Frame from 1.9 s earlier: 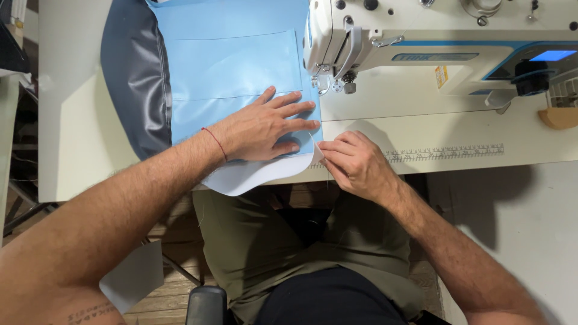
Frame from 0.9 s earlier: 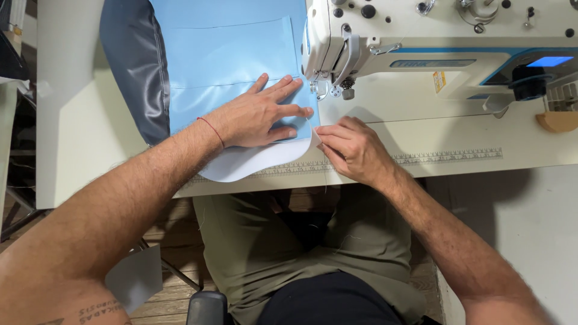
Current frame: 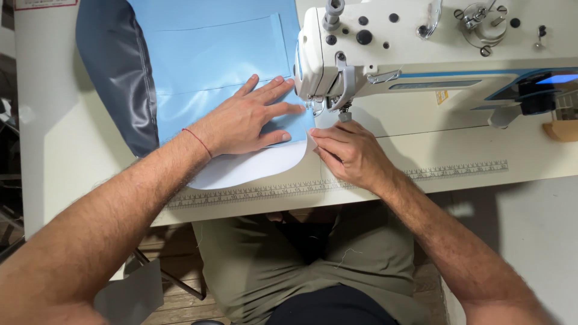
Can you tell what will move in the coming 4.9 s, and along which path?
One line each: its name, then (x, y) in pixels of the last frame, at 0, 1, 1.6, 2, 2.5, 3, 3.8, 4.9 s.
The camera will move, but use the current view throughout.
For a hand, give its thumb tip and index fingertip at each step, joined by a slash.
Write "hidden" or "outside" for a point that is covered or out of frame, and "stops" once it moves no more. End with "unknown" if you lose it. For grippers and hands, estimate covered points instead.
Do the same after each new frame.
light blue, black and white vinyl bag: (208, 77) (208, 63) (207, 68) (210, 68) (207, 63) (206, 57) (218, 65) (218, 63)
left hand: (292, 137)/(300, 111) (290, 123)/(298, 85) (299, 148)/(299, 69) (298, 145)/(301, 84) (297, 143)/(300, 81) (303, 147)/(300, 75) (297, 147)/(305, 76) (296, 148)/(308, 134)
right hand: (316, 145)/(314, 144) (317, 136)/(310, 127) (329, 140)/(310, 117) (328, 139)/(311, 113) (326, 139)/(311, 116) (303, 141)/(312, 124) (324, 153)/(316, 133) (315, 166)/(315, 140)

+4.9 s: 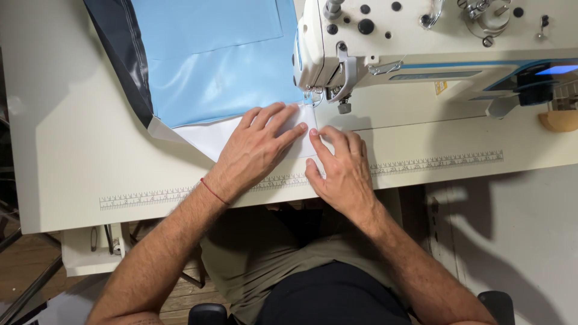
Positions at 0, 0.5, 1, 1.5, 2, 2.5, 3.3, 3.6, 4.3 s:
light blue, black and white vinyl bag: (210, 54) (206, 55) (206, 52) (207, 52) (205, 49) (206, 45) (204, 44) (204, 41) (204, 38)
left hand: (290, 141)/(302, 127) (286, 138)/(293, 115) (293, 134)/(297, 110) (315, 123)/(298, 109) (313, 128)/(297, 105) (312, 130)/(298, 105) (312, 126)/(296, 103) (313, 124)/(298, 100) (310, 114)/(296, 90)
right hand: (309, 159)/(309, 133) (305, 171)/(311, 139) (303, 172)/(312, 139) (334, 157)/(326, 143) (330, 161)/(317, 152) (328, 166)/(317, 152) (464, 140)/(487, 116) (464, 141)/(489, 113) (460, 141)/(482, 118)

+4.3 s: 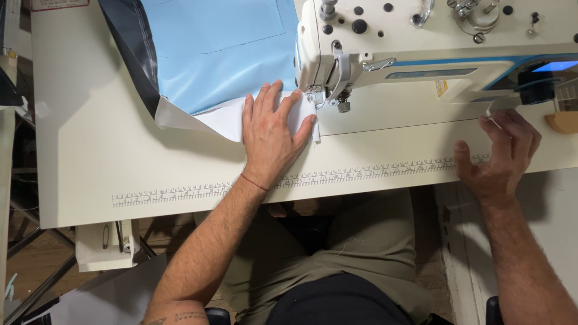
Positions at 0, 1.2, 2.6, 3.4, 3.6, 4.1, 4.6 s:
left hand: (312, 117)/(299, 95) (312, 120)/(297, 95) (299, 115)/(294, 83) (296, 103)/(291, 72) (296, 99)/(290, 69) (292, 92)/(288, 61) (293, 86)/(289, 55)
right hand: (460, 141)/(483, 119) (314, 139)/(317, 135) (318, 146)/(310, 134) (320, 135)/(306, 119) (319, 133)/(305, 115) (321, 134)/(308, 107) (350, 142)/(339, 114)

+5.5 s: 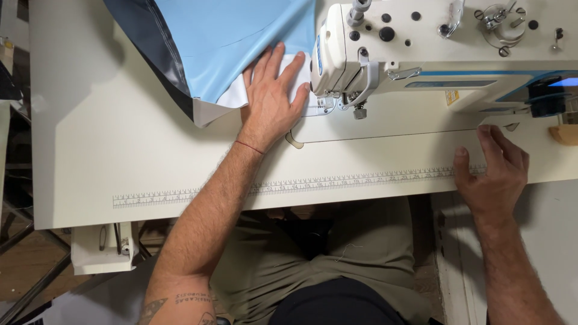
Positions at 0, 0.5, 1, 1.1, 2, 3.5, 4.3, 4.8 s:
light blue, black and white vinyl bag: (220, 41) (210, 38) (160, 44) (155, 48) (237, 81) (266, 156) (139, 155) (147, 186)
left hand: (304, 86)/(301, 55) (301, 74)/(289, 45) (267, 78)/(243, 51) (262, 81)/(238, 55) (328, 89)/(327, 92) (245, 241)/(225, 231) (5, 195)/(10, 191) (103, 233)/outside
right hand: (463, 148)/(480, 130) (455, 158)/(487, 139) (434, 179)/(437, 166) (440, 183)/(436, 172) (544, 260)/(551, 236) (328, 193)/(334, 186) (431, 89)/(439, 72) (394, 86)/(398, 88)

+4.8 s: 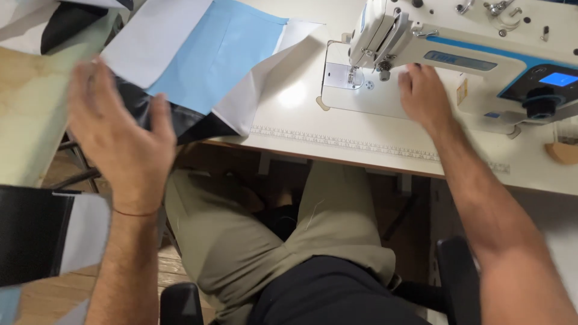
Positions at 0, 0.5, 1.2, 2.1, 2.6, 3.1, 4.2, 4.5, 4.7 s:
light blue, black and white vinyl bag: (208, 63) (191, 60) (183, 65) (184, 56) (187, 55) (186, 55) (222, 124) (240, 127) (268, 150)
black-handled scissors: hidden (409, 110) (306, 27) (297, 23) (300, 23) (301, 22) (302, 82) (330, 124) (397, 155)
left hand: (165, 92)/(103, 64) (314, 24)/(313, 16) (300, 36)/(307, 33) (305, 39)/(309, 34) (307, 39)/(309, 36) (307, 40)/(310, 37) (238, 44)/(221, 4) (183, 27)/outside (176, 38)/(164, 55)
right hand: (403, 78)/(406, 84) (416, 145)/(421, 137) (314, 98)/(298, 126) (298, 102)/(286, 125) (299, 100)/(288, 120) (296, 99)/(287, 119) (301, 136)/(308, 142) (323, 163)/(330, 168) (378, 186)/(384, 184)

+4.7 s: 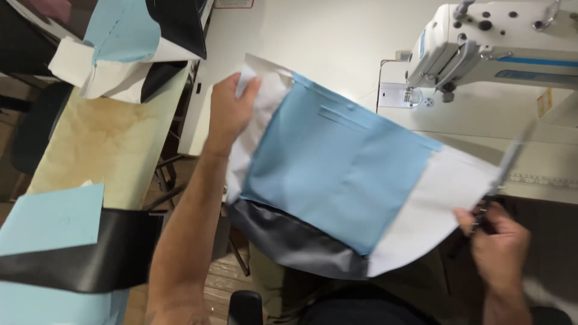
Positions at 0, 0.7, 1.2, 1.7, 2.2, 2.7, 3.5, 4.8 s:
light blue, black and white vinyl bag: (339, 172) (395, 221) (411, 192) (409, 185) (405, 182) (399, 185) (398, 212) (329, 308)
black-handled scissors: (493, 188) (450, 170) (385, 107) (349, 176) (334, 177) (401, 155) (375, 237) (442, 198)
left hand: (259, 76)/(248, 92) (310, 173)/(309, 160) (322, 125)/(307, 113) (296, 127)/(296, 127) (292, 140)/(296, 144) (224, 161)/(224, 171) (301, 243)/(301, 241) outside
right hand: (460, 211)/(467, 209) (408, 181)/(433, 168) (343, 127)/(351, 133) (364, 192)/(357, 220) (345, 189)/(351, 223) (386, 187)/(392, 194) (368, 286)/(354, 253) (406, 233)/(404, 209)

